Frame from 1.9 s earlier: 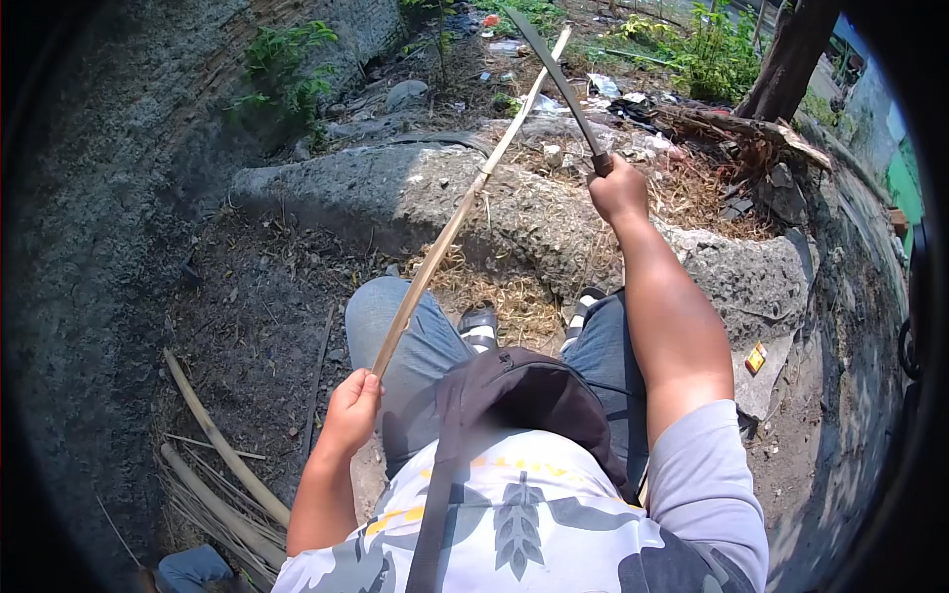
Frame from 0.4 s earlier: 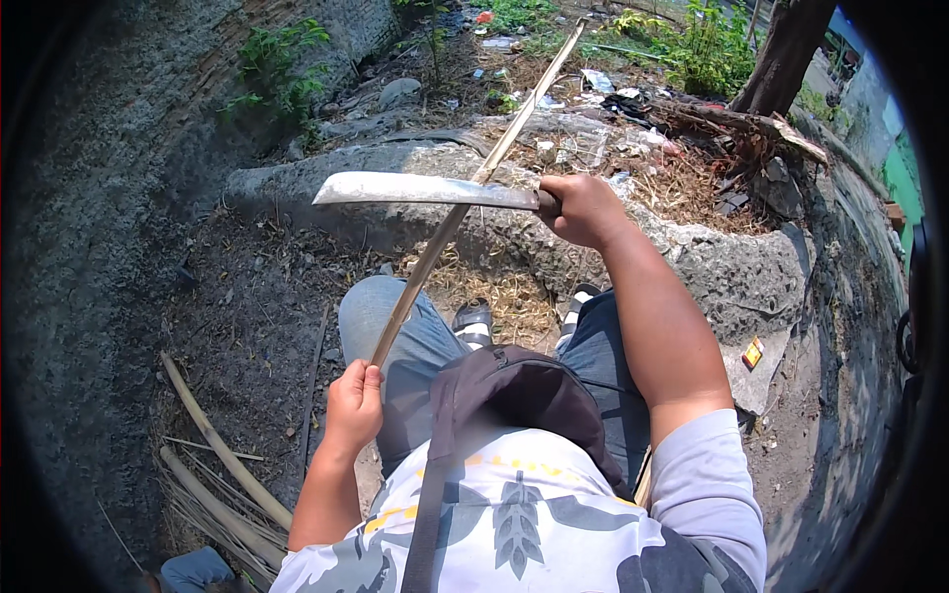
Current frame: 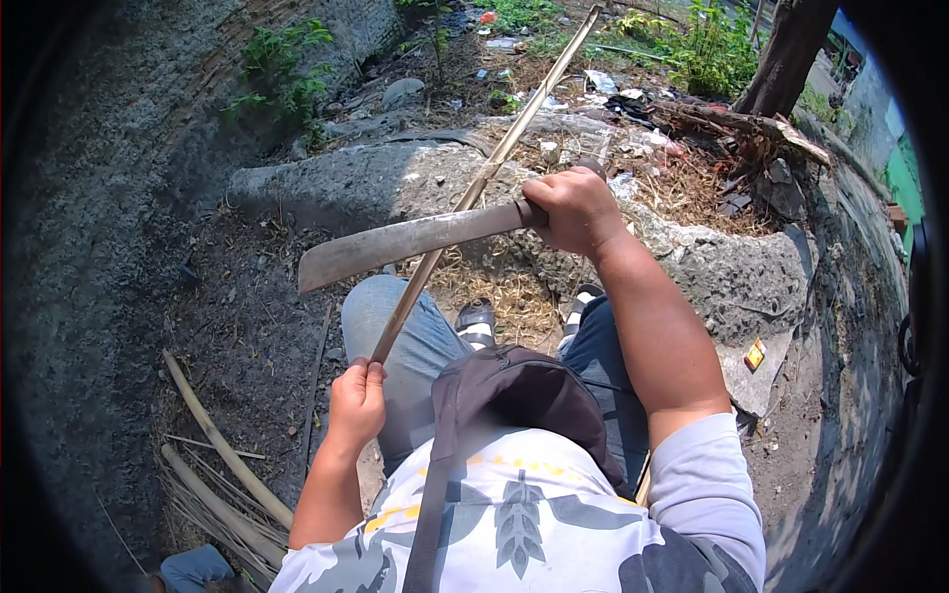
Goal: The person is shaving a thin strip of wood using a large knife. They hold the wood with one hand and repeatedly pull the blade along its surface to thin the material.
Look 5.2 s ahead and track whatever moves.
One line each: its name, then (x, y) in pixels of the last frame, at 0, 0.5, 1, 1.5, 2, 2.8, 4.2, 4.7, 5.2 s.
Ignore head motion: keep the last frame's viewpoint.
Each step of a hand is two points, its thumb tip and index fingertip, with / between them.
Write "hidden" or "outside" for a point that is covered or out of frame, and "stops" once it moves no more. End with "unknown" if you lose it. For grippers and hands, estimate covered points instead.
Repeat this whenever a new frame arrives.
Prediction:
large knife with wooden handle: (437, 231) (446, 201) (433, 186) (449, 176) (438, 212) (445, 183) (549, 75) (457, 169) (454, 187)
left hand: (377, 363)/(380, 375) (382, 369)/(385, 385) (385, 363)/(388, 380) (378, 374)/(383, 391) (378, 371)/(382, 388) (382, 361)/(389, 378) (389, 375)/(394, 394) (383, 372)/(385, 388) (385, 366)/(385, 380)
right hand: (536, 211)/(540, 202) (549, 199)/(555, 195) (547, 195)/(553, 188) (562, 193)/(566, 188) (545, 207)/(548, 202) (550, 203)/(555, 199) (582, 167)/(589, 166) (561, 190)/(565, 186) (564, 196)/(567, 191)

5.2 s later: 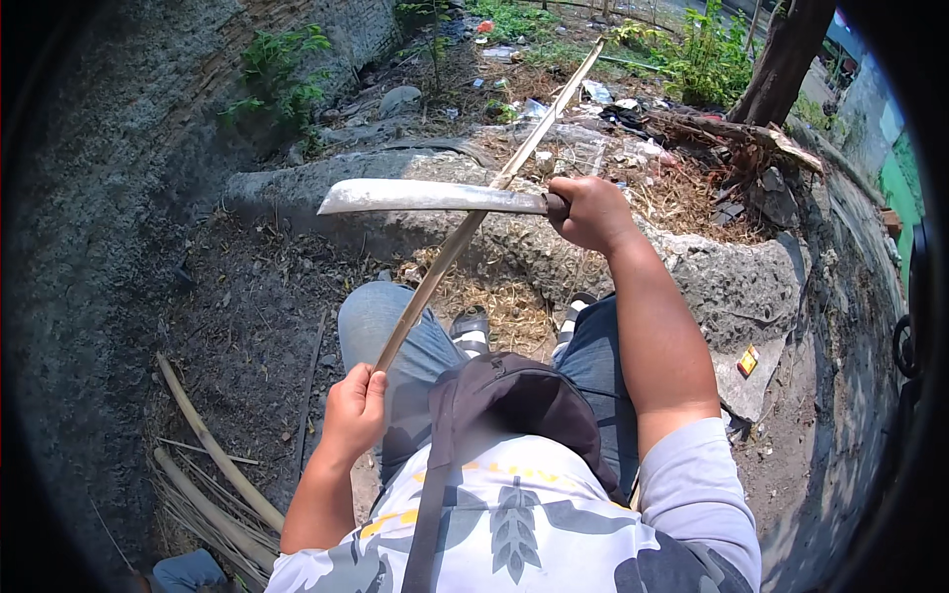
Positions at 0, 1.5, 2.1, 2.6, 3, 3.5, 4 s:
large knife with wooden handle: (449, 197) (454, 190) (464, 172) (431, 204) (438, 195) (462, 173) (437, 203)
long thin wood strip: (473, 221) (439, 213) (453, 205) (434, 215) (421, 193) (453, 209) (454, 211)
left hand: (381, 373)/(381, 388) (352, 364)/(357, 377) (354, 362)/(355, 381) (349, 369)/(353, 387) (351, 364)/(356, 381) (363, 370)/(366, 388) (365, 367)/(369, 385)
right hand: (558, 207)/(560, 201) (541, 215)/(569, 201) (554, 206)/(564, 204) (533, 225)/(546, 220) (541, 216)/(551, 211) (555, 209)/(563, 205) (539, 222)/(546, 216)

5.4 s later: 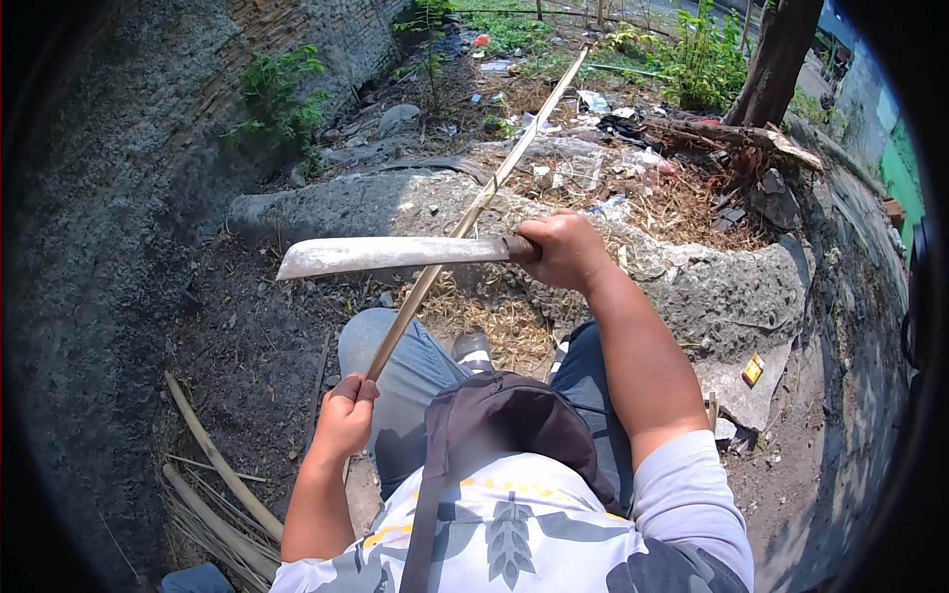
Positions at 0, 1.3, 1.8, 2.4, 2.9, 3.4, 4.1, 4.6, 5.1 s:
large knife with wooden handle: (418, 251) (457, 199) (443, 211) (457, 199) (452, 201) (493, 168) (432, 217) (451, 189) (482, 181)
long thin wood strip: (464, 224) (452, 238) (456, 238) (460, 240) (462, 243) (460, 253) (448, 235) (439, 243) (438, 273)
left hand: (371, 381)/(372, 395) (366, 388)/(369, 405) (368, 388)/(375, 407) (373, 389)/(377, 408) (372, 390)/(377, 409) (368, 398)/(370, 416) (357, 404)/(362, 422) (341, 418)/(342, 436) (338, 431)/(336, 449)
right hand: (521, 254)/(530, 244) (550, 232)/(555, 227) (551, 241)/(552, 233) (554, 232)/(559, 227) (550, 229)/(554, 226) (569, 224)/(570, 218) (537, 243)/(545, 235) (548, 235)/(554, 228) (562, 232)/(566, 225)

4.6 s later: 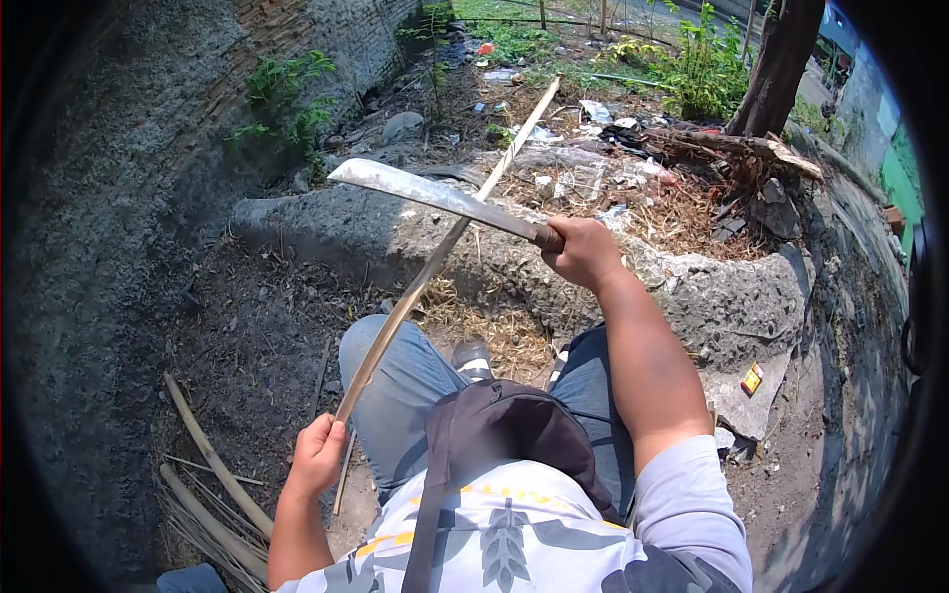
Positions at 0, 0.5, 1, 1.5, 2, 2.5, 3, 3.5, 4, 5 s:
large knife with wooden handle: (452, 200) (483, 192) (497, 180) (511, 167) (498, 166) (467, 202) (440, 268) (433, 264) (486, 179) (479, 206)
long thin wood strip: (440, 254) (439, 283) (425, 282) (435, 285) (436, 290) (435, 301) (433, 289) (426, 277) (435, 286) (417, 299)
left hand: (341, 425)/(341, 442) (337, 438)/(335, 456) (305, 433)/(305, 451) (315, 439)/(313, 456) (342, 452)/(332, 453) (357, 446)/(345, 434) (346, 416)/(347, 432) (340, 414)/(340, 427) (336, 411)/(339, 422) (307, 425)/(310, 435)
right hand: (548, 247)/(554, 240) (562, 244)/(566, 237) (571, 239)/(572, 233) (576, 238)/(576, 228) (563, 239)/(569, 228) (549, 247)/(557, 240) (541, 267)/(540, 255) (534, 265)/(537, 257) (558, 239)/(562, 236) (568, 248)/(566, 241)

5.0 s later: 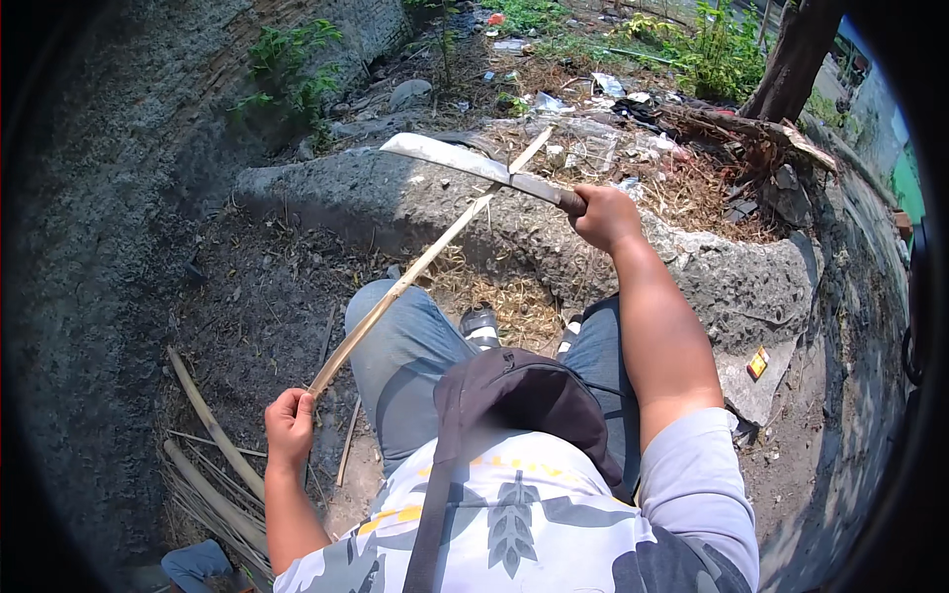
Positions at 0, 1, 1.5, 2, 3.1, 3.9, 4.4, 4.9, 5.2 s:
large knife with wooden handle: (489, 168) (499, 136) (460, 169) (523, 129) (516, 138) (463, 164) (509, 126) (499, 131) (479, 161)
long thin wood strip: (424, 261) (412, 244) (422, 209) (453, 217) (456, 239) (423, 231) (419, 245) (410, 260) (408, 258)
left hand: (310, 392)/(312, 403) (296, 380)/(300, 396) (335, 340)/(340, 359) (345, 336)/(343, 349) (348, 357)/(345, 366) (334, 369)/(337, 381) (317, 385)/(320, 397) (295, 397)/(296, 414) (296, 394)/(296, 411)
right hand: (580, 213)/(578, 206) (572, 205)/(576, 198) (548, 224)/(554, 212) (577, 208)/(577, 197) (580, 211)/(577, 200) (544, 226)/(547, 214) (566, 211)/(567, 198) (569, 205)/(566, 198) (558, 215)/(562, 209)

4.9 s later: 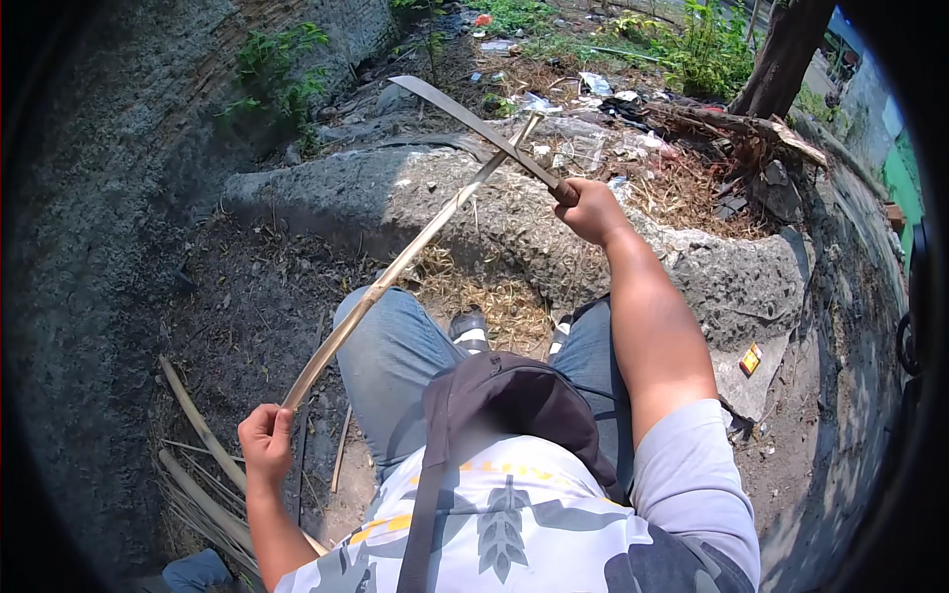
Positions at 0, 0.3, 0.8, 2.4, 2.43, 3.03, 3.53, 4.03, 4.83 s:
large knife with wooden handle: (489, 133) (470, 163) (473, 150) (432, 239) (437, 229) (421, 219) (461, 177) (489, 169) (465, 181)
long thin wood strip: (400, 264) (398, 262) (374, 256) (428, 262) (428, 259) (401, 244) (391, 245) (387, 258) (403, 252)
left hand: (286, 402)/(288, 419) (288, 400)/(288, 416) (274, 404)/(279, 417) (309, 380)/(307, 390) (304, 383)/(303, 393) (289, 371)/(287, 380) (280, 374)/(279, 385) (271, 381)/(269, 391) (284, 378)/(283, 393)
right hand: (560, 207)/(557, 201) (549, 218)/(553, 211) (561, 211)/(563, 204) (525, 254)/(536, 235) (529, 246)/(540, 230) (512, 249)/(527, 235) (526, 237)/(537, 223) (545, 229)/(560, 219) (542, 232)/(555, 221)

